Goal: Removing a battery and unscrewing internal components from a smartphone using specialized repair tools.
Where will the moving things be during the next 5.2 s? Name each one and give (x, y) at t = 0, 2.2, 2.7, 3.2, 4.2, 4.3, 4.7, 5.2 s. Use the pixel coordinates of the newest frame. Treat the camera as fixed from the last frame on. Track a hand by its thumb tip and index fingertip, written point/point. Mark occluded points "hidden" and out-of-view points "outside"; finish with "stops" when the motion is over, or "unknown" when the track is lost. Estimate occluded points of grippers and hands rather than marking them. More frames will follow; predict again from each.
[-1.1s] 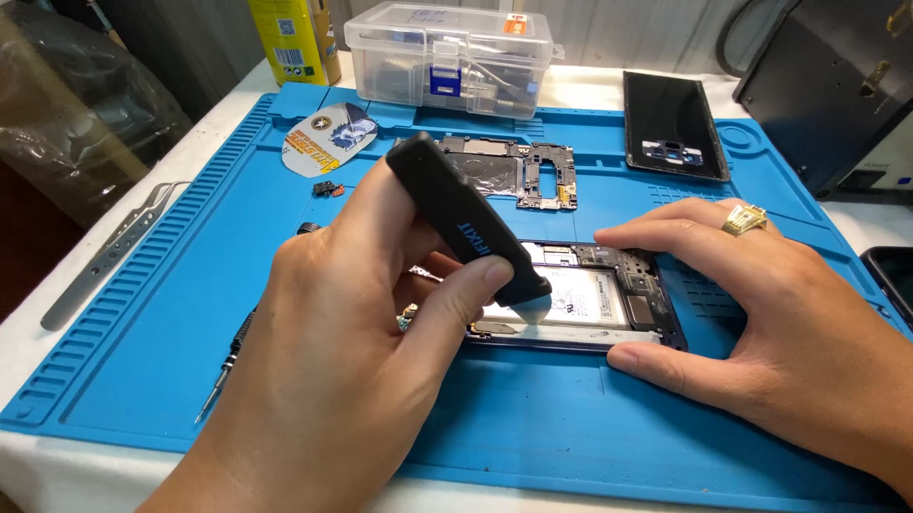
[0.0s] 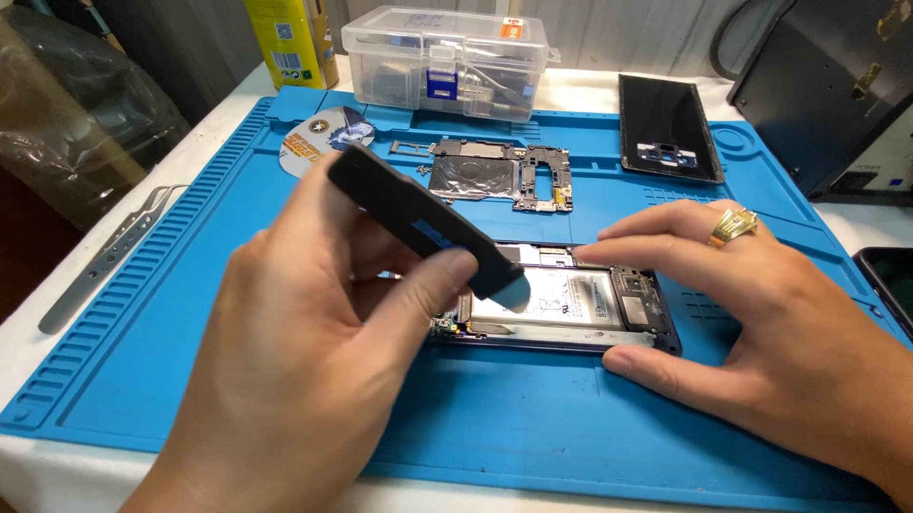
black iFixit pry knife: (428, 228) (399, 239) (399, 238) (410, 245) (481, 270) (484, 272) (476, 272) (467, 254)
left hand: (465, 262)/(448, 216) (437, 266)/(411, 192) (437, 264)/(410, 192) (444, 275)/(422, 219) (508, 299)/(485, 267) (511, 307)/(492, 265) (506, 304)/(481, 267) (493, 292)/(464, 266)

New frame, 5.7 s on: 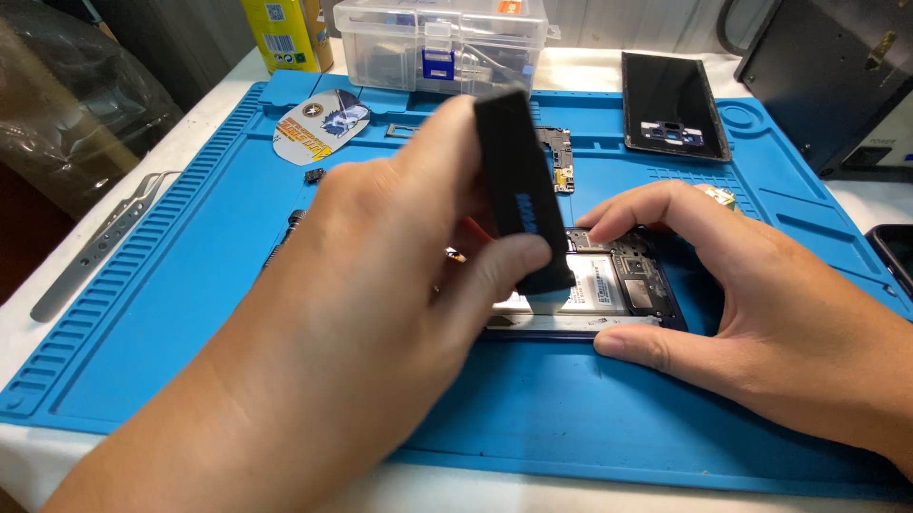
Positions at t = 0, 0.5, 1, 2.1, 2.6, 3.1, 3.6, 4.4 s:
black iFixit pry knife: (524, 202) (522, 301) (563, 403) (554, 384) (161, 146) (205, 182) (222, 185) (246, 191)
silver Samsung phone battery: (578, 282) (578, 282) (537, 278) (545, 240) (544, 221) (604, 126) (683, 184) (680, 195)
left hand: (534, 251)/(517, 199) (562, 326)/(540, 298) (552, 384)/(547, 383) (573, 394)/(557, 356) (232, 144)/(166, 135) (262, 174)/(213, 169) (283, 184)/(228, 180) (300, 190)/(255, 170)
right hand: (602, 340)/(590, 244) (601, 341)/(593, 248) (603, 339)/(588, 236) (608, 263)/(576, 243) (607, 228)/(592, 222) (662, 139)/(656, 130) (748, 206)/(739, 190) (713, 221)/(701, 188)

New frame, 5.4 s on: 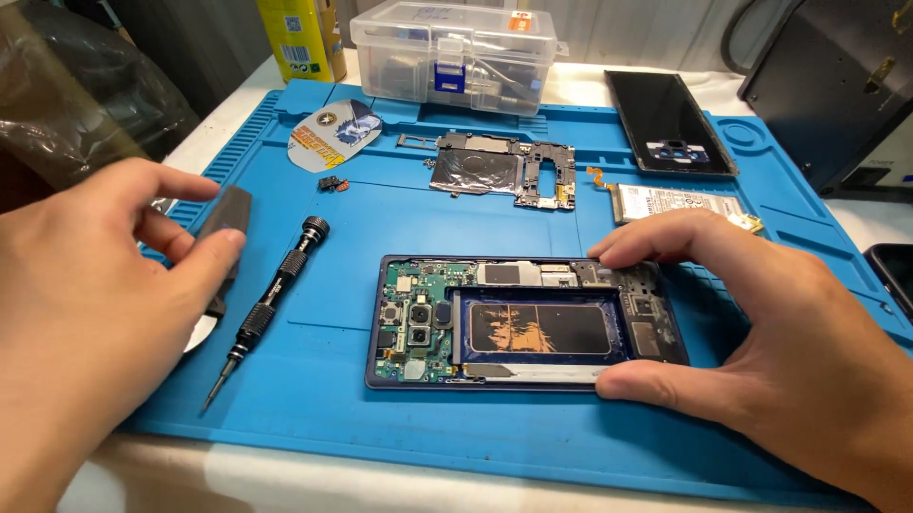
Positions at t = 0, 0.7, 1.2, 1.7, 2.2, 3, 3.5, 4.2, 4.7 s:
black iFixit pry knife: (221, 249) (207, 272) stops
black precision screwdriver: (265, 308) (294, 263) (237, 186) (246, 175) (232, 166) (571, 150) (589, 152) (583, 154) (573, 155)
opened smartphone body: (524, 323) (524, 295) (522, 298) (519, 299) (519, 304) (544, 320) (541, 319) (530, 337) (530, 337)
left hand: (224, 230)/(214, 197) (305, 267)/(275, 285) (258, 185)/(214, 173) (285, 171)/(163, 52) (255, 147)/(143, 54) (584, 189)/(562, 25) (589, 195)/(610, 19) (594, 185)/(607, 20) (574, 181)/(593, 22)
right hand: (612, 382)/(613, 261) (601, 363)/(616, 256) (603, 361)/(608, 253) (602, 359)/(613, 254) (599, 363)/(624, 248) (582, 396)/(618, 249) (582, 395)/(621, 257) (632, 406)/(670, 287) (628, 413)/(660, 291)

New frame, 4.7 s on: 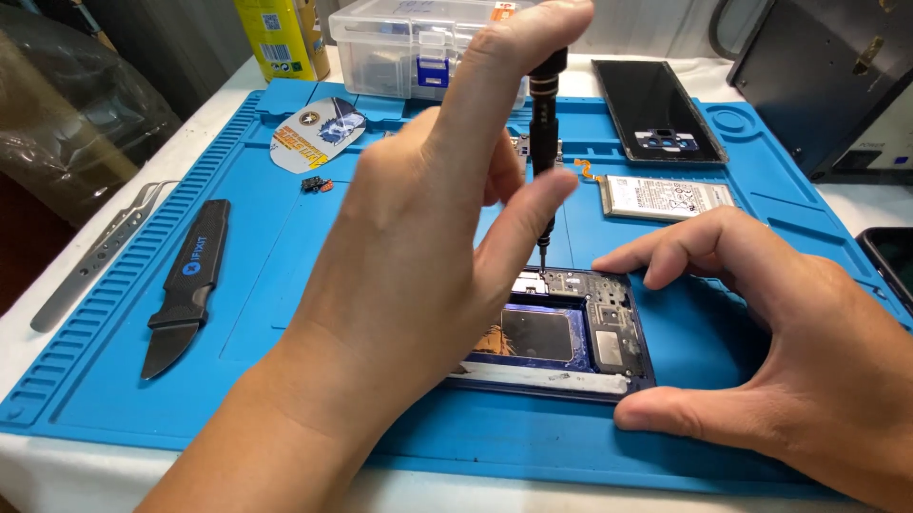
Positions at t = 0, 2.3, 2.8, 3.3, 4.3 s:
black precision screwdriver: (544, 154) (548, 163) (560, 144) (556, 150) (573, 140)
left hand: (555, 177)/(566, 13) (549, 205)/(573, 16) (551, 196)/(589, 3) (556, 209)/(575, 14) (571, 198)/(606, 24)

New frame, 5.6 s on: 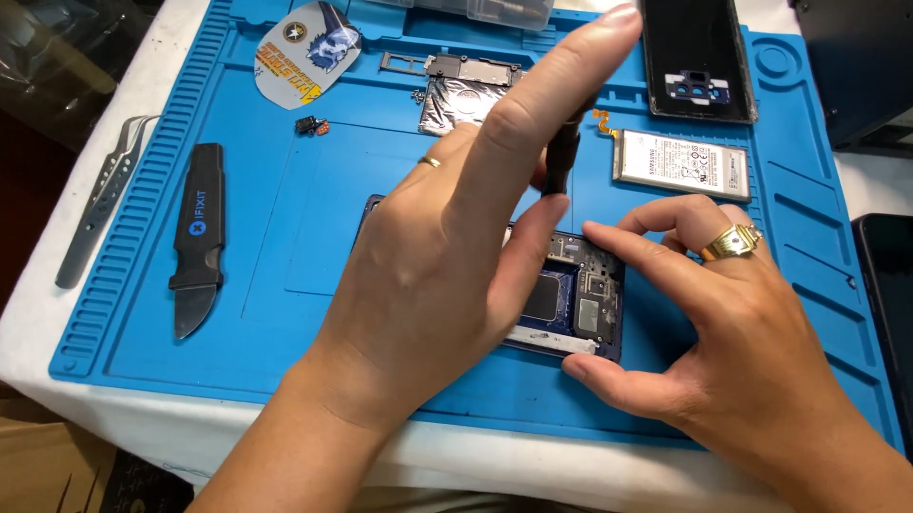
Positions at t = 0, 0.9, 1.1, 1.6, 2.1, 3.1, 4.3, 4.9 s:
black precision screwdriver: (561, 160) (491, 133) (514, 143) (550, 159) (544, 148) (536, 151) (400, 122) (564, 142)
opened smartphone body: (531, 292) (507, 286) (518, 286) (536, 288) (524, 285) (518, 282) (516, 299) (516, 299)
left hand: (545, 202)/(587, 55) (508, 170)/(442, 34) (531, 176)/(479, 59) (539, 196)/(542, 84) (554, 178)/(547, 64) (566, 182)/(507, 80) (439, 94)/(419, 87) (584, 180)/(550, 75)
right hand: (572, 364)/(592, 225) (573, 366)/(587, 230) (572, 365)/(585, 230) (571, 363)/(585, 228) (572, 362)/(594, 231) (571, 364)/(633, 283) (580, 356)/(630, 281) (572, 360)/(634, 294)

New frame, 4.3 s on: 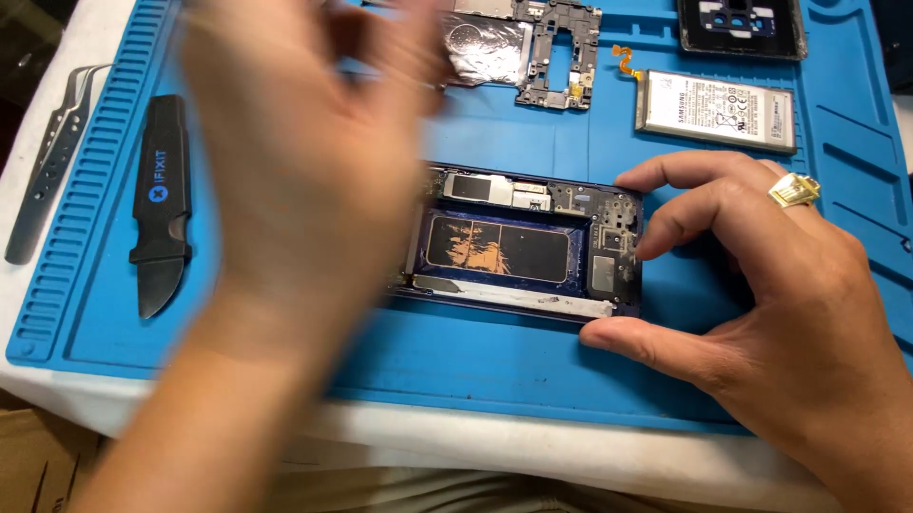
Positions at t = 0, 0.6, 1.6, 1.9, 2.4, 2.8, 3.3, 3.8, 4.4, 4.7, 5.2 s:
black precision screwdriver: (374, 50) (580, 75) (641, 134) (612, 108) (595, 89) (589, 70) (575, 76) (527, 60) (532, 74) stops
left hand: (422, 9)/outside (603, 126)/outside (615, 146)/outside (608, 139)/outside (600, 130)/outside (577, 116)/outside (585, 121)/outside (569, 90)/outside (570, 119)/outside stops
right hand: (592, 332)/(653, 246) (584, 336)/(658, 262) (601, 362)/(659, 294) (602, 359)/(666, 290) (602, 365)/(686, 268) (605, 363)/(684, 262) (605, 361)/(687, 257) (608, 358)/(687, 252) (608, 360)/(685, 248) stops

